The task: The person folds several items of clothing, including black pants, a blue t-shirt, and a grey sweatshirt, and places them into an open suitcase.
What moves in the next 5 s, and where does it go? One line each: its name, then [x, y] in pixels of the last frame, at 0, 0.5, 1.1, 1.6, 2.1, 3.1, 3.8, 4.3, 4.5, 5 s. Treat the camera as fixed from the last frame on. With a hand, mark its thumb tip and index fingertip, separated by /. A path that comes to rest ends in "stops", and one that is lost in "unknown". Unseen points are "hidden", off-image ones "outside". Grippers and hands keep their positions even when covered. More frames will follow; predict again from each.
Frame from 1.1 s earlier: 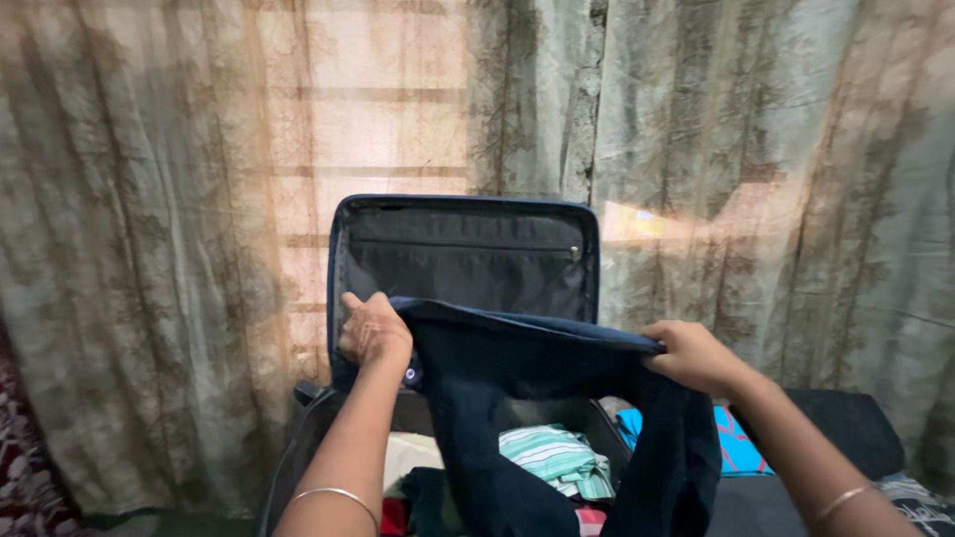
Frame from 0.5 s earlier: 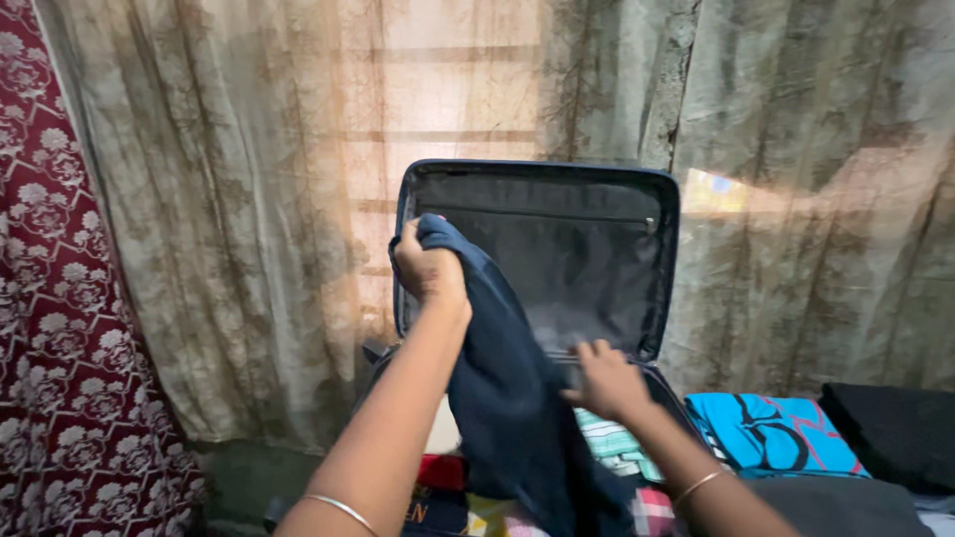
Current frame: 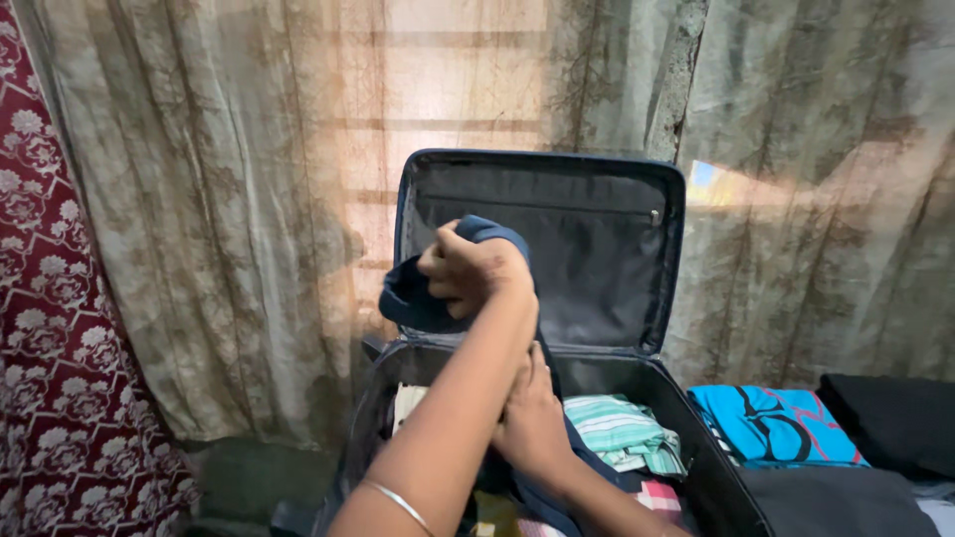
navy blue button-up shirt: [534, 365] [522, 380] [663, 362] [670, 359] [661, 346] [693, 367] [693, 345] [667, 368] [677, 375] [658, 345]
left hand: [455, 225]/[448, 236] [455, 233]/[456, 222] [568, 288]/[575, 317] [605, 232]/[617, 242] [633, 265]/[654, 272] [615, 249]/[595, 240] [636, 267]/[574, 209] [617, 279]/[618, 285] [605, 290]/[608, 296] [590, 228]/[556, 250]
right hand: [470, 408]/[514, 337] [562, 380]/[547, 368] [722, 285]/[698, 281] [725, 214]/[706, 222] [721, 248]/[698, 245] [762, 283]/[752, 252] [760, 245]/[780, 198] [733, 278]/[731, 263] [735, 259]/[724, 261] [681, 234]/[706, 181]

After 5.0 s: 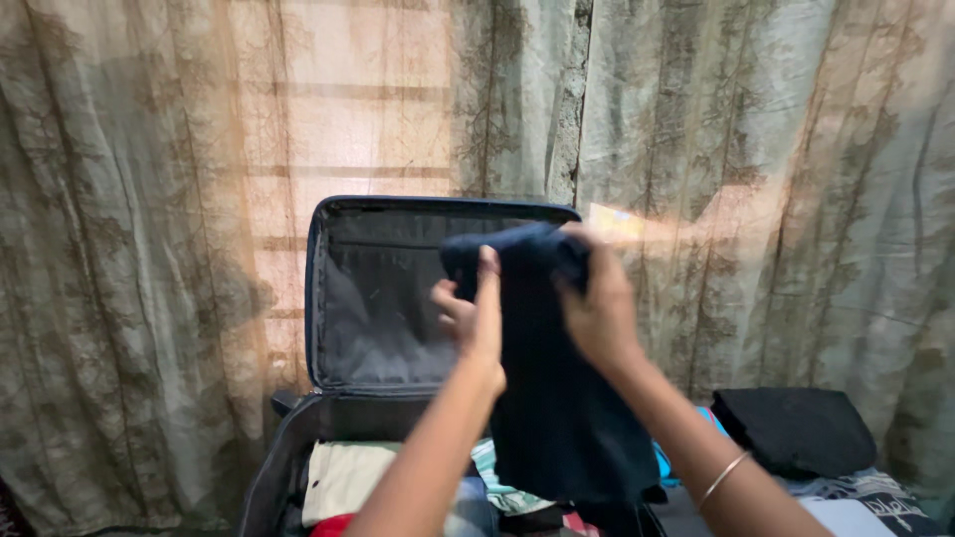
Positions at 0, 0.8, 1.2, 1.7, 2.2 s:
navy blue button-up shirt: [549, 373] [514, 345] [559, 371] [528, 400] [514, 417]
left hand: [486, 271]/[460, 292] [453, 315]/[462, 324] [550, 345]/[514, 286] [539, 324]/[548, 340] [455, 280]/[472, 291]
right hand: [558, 273]/[570, 229] [606, 294]/[589, 282] [537, 267]/[538, 240] [595, 288]/[590, 264] [505, 320]/[508, 296]

